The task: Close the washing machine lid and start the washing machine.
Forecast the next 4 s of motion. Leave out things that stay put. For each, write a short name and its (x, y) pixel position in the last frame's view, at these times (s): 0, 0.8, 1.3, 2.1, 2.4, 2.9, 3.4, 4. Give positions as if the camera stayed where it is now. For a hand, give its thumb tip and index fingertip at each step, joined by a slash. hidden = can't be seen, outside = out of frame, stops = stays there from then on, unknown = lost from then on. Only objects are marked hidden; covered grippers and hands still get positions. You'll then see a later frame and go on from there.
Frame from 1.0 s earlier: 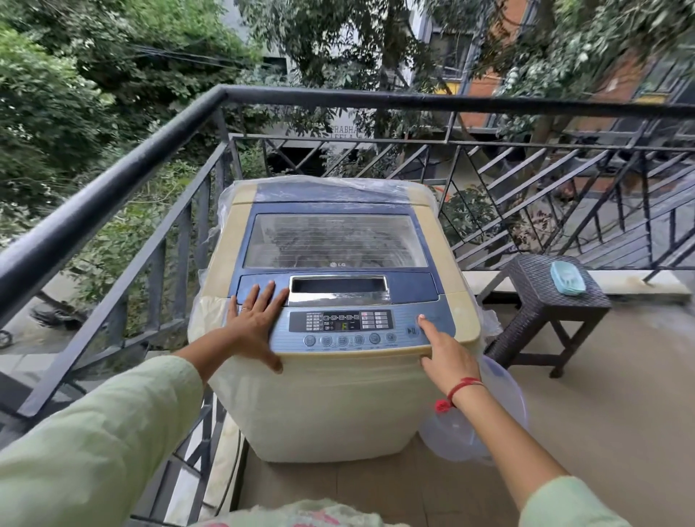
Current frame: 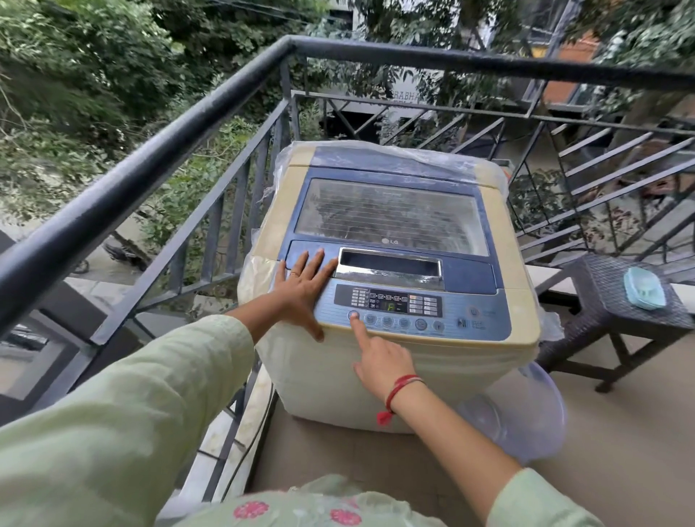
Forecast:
right hand: (360, 353)/(354, 306) (390, 373)/(409, 316) (393, 371)/(413, 319) (401, 359)/(418, 309) (424, 364)/(440, 315) (421, 377)/(437, 321) (456, 373)/(472, 317) (449, 400)/(465, 354)

